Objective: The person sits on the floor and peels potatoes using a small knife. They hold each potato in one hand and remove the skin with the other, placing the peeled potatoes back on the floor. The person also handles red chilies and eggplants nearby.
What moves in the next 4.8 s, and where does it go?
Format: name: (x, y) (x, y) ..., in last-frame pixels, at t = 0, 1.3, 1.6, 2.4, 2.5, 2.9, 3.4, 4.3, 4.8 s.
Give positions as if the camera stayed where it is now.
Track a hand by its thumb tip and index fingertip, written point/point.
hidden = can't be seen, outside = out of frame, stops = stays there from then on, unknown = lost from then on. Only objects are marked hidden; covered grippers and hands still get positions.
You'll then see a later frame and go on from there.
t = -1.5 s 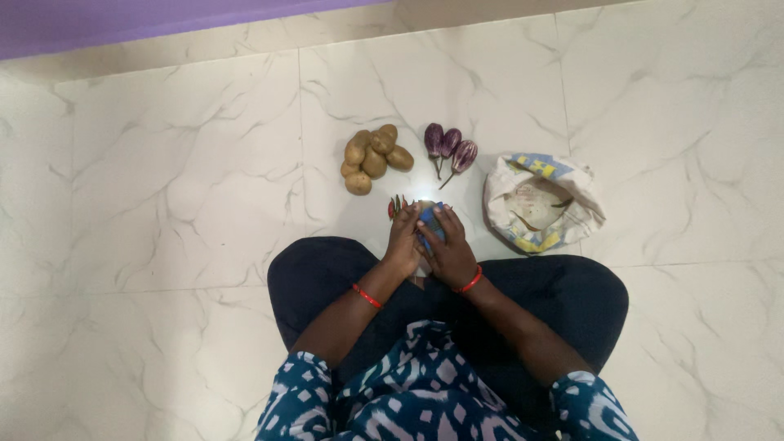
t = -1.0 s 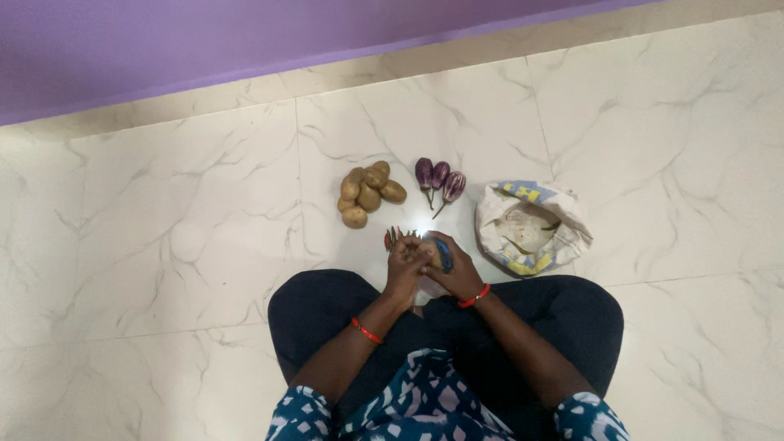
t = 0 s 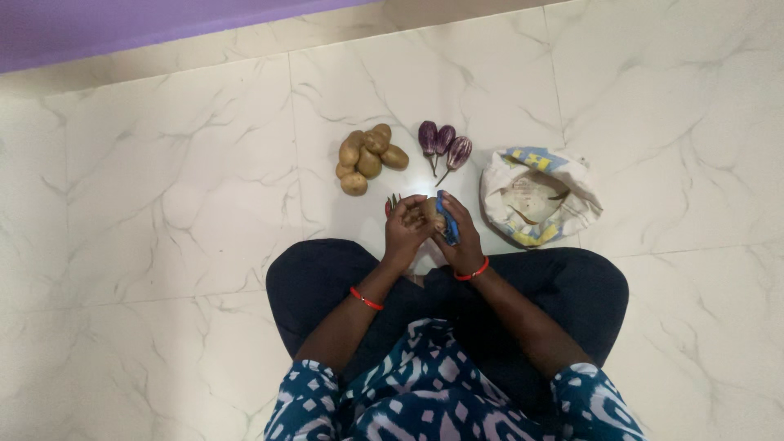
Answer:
left hand: (436, 225)/(424, 200) (431, 216)/(431, 211) (434, 221)/(438, 211) (423, 212)/(418, 201) (422, 212)/(416, 200) (430, 215)/(429, 201) (437, 222)/(437, 199) (428, 215)/(419, 194) (419, 204)/(425, 193)
right hand: (431, 232)/(444, 202) (427, 233)/(431, 205) (428, 232)/(437, 202) (436, 233)/(433, 201) (438, 235)/(431, 203) (444, 229)/(436, 196) (448, 224)/(444, 193) (447, 228)/(433, 196) (442, 222)/(442, 188)

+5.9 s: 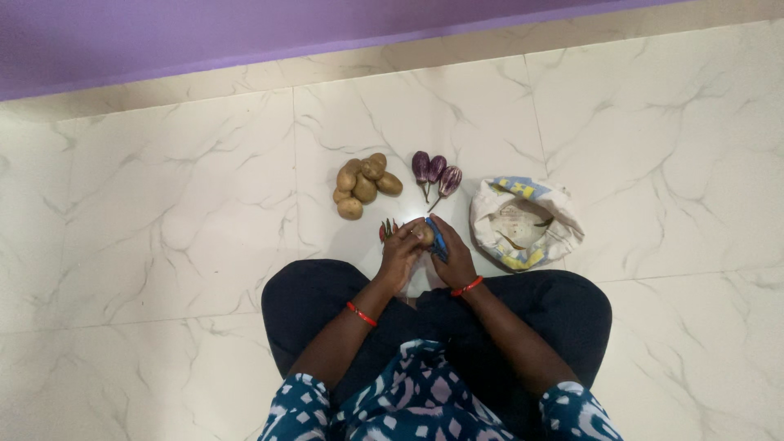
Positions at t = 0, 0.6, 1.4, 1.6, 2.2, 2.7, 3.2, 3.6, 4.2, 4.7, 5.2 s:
left hand: (421, 234)/(424, 220) (426, 237)/(422, 221) (426, 238)/(419, 223) (425, 236)/(424, 223) (423, 232)/(427, 220) (426, 236)/(430, 221) (431, 240)/(432, 223) (426, 233)/(424, 219) (433, 243)/(437, 231) (418, 231)/(424, 224) (421, 230)/(416, 213)

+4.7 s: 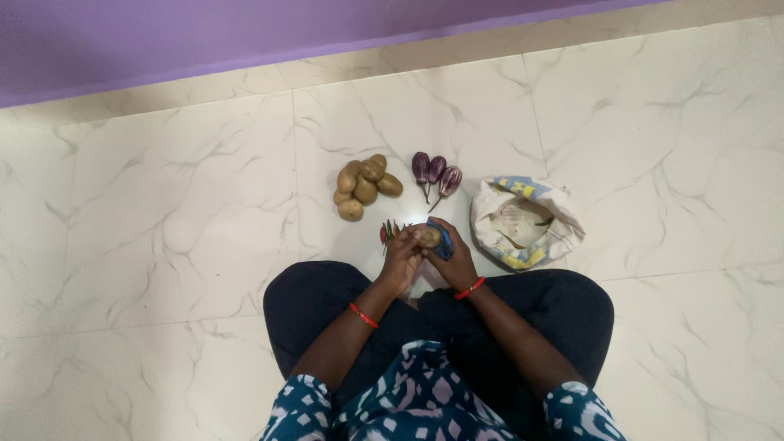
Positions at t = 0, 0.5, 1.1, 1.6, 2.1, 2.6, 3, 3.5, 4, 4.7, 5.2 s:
brown potato: (429, 236) (419, 230) (421, 235) (426, 239) (445, 232) (437, 231) (428, 240) (425, 236) (419, 230) (431, 242) (437, 238)
small blue cloth: (443, 241) (437, 240) (436, 248) (441, 243) (461, 228) (451, 232) (437, 242) (435, 240) (428, 246) (446, 233) (453, 235)
right hand: (422, 254)/(432, 220) (435, 254)/(432, 218) (437, 251)/(433, 232) (420, 256)/(434, 222) (455, 233)/(452, 216) (443, 235)/(447, 213) (428, 248)/(429, 225) (429, 247)/(425, 224) (423, 255)/(420, 230) (436, 241)/(433, 222) (439, 239)/(439, 221)

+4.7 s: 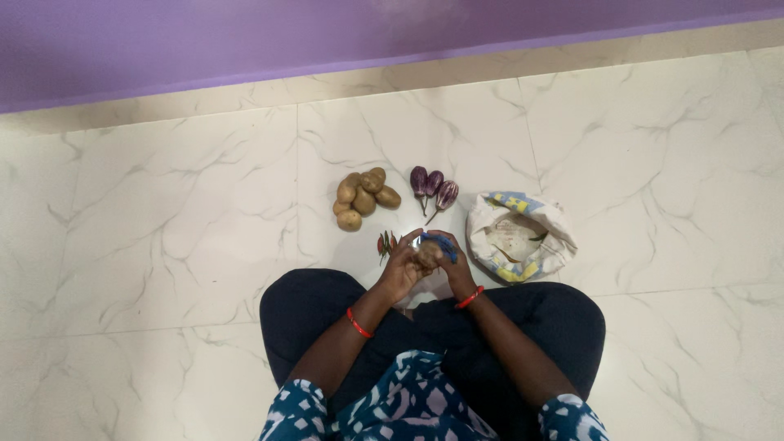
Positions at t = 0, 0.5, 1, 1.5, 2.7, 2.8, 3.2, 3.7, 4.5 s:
small blue cloth: (443, 245) (450, 247) (457, 244) (447, 243) (435, 260) (438, 259) (435, 257) (455, 254) (451, 250)
left hand: (414, 248)/(420, 232) (421, 243)/(426, 234) (435, 260)/(435, 246) (431, 258)/(424, 231) (413, 244)/(422, 263) (412, 244)/(424, 263) (406, 239)/(427, 247) (423, 245)/(429, 248) (425, 251)/(433, 246)
right hand: (433, 252)/(431, 234) (436, 251)/(437, 233) (457, 243)/(445, 235) (445, 247)/(439, 230) (418, 269)/(423, 244) (415, 271)/(423, 243) (412, 275)/(422, 238) (447, 251)/(438, 243) (444, 248)/(443, 234)

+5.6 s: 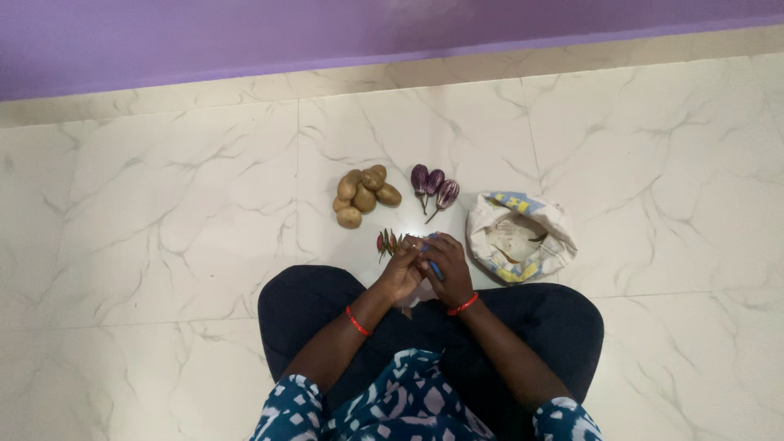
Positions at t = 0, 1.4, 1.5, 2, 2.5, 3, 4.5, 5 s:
brown potato: (423, 252) (416, 234) (417, 237) (430, 254) (422, 247) (410, 230) (361, 205) (342, 206)
small blue cloth: (432, 262) (419, 255) (421, 256) (447, 254) (435, 254) (421, 260) (427, 266) (433, 255)
left hand: (418, 244)/(418, 245) (407, 237)/(412, 226) (408, 238)/(415, 229) (428, 259)/(435, 246) (416, 244)/(416, 238) (402, 235)/(402, 232) (362, 203)/(355, 201) (344, 211)/(340, 196)
right hand: (421, 264)/(422, 253) (418, 268)/(411, 247) (420, 267)/(414, 247) (435, 250)/(432, 242) (418, 263)/(429, 230) (419, 269)/(413, 243) (422, 265)/(415, 255) (421, 254)/(420, 243)

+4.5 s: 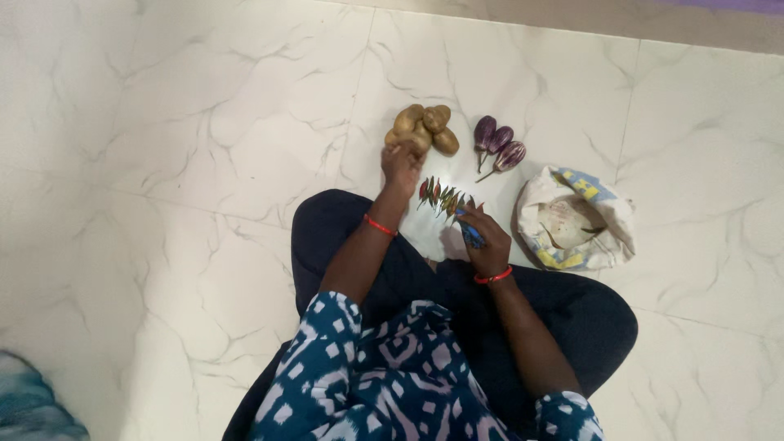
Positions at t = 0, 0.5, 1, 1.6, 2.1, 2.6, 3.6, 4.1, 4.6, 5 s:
brown potato: (410, 145) (392, 141) (394, 136) hidden hidden (417, 152) stops
small blue cloth: (470, 230) (481, 221) (473, 226) (473, 227) (656, 227) (619, 251) (605, 258) (599, 261) (513, 250) (499, 242)
white printed sack: (573, 219) (573, 219) (573, 219) (573, 219) (573, 230) (572, 220) (589, 242) (602, 241) (606, 235) (606, 235)
reddish chili pepper: hidden hidden hidden hidden hidden hidden hidden (589, 237) (496, 238) (488, 222)
left hand: (413, 142)/(405, 138) (392, 146)/(394, 128) (397, 150)/(399, 126) (419, 149)/(392, 115) (459, 170)/(450, 130) (484, 202)/(493, 182) (482, 208)/(490, 182) (482, 209)/(493, 190) (479, 224)/(495, 217) (478, 221)/(480, 214)
right hand: (465, 227)/(461, 215) (467, 216)/(471, 205) (463, 223)/(462, 209) (463, 226)/(461, 212) (638, 220)/(645, 235) (626, 231)/(616, 234) (555, 248)/(555, 247) (595, 241)/(590, 224) (506, 240)/(492, 227) (505, 223)/(490, 218)

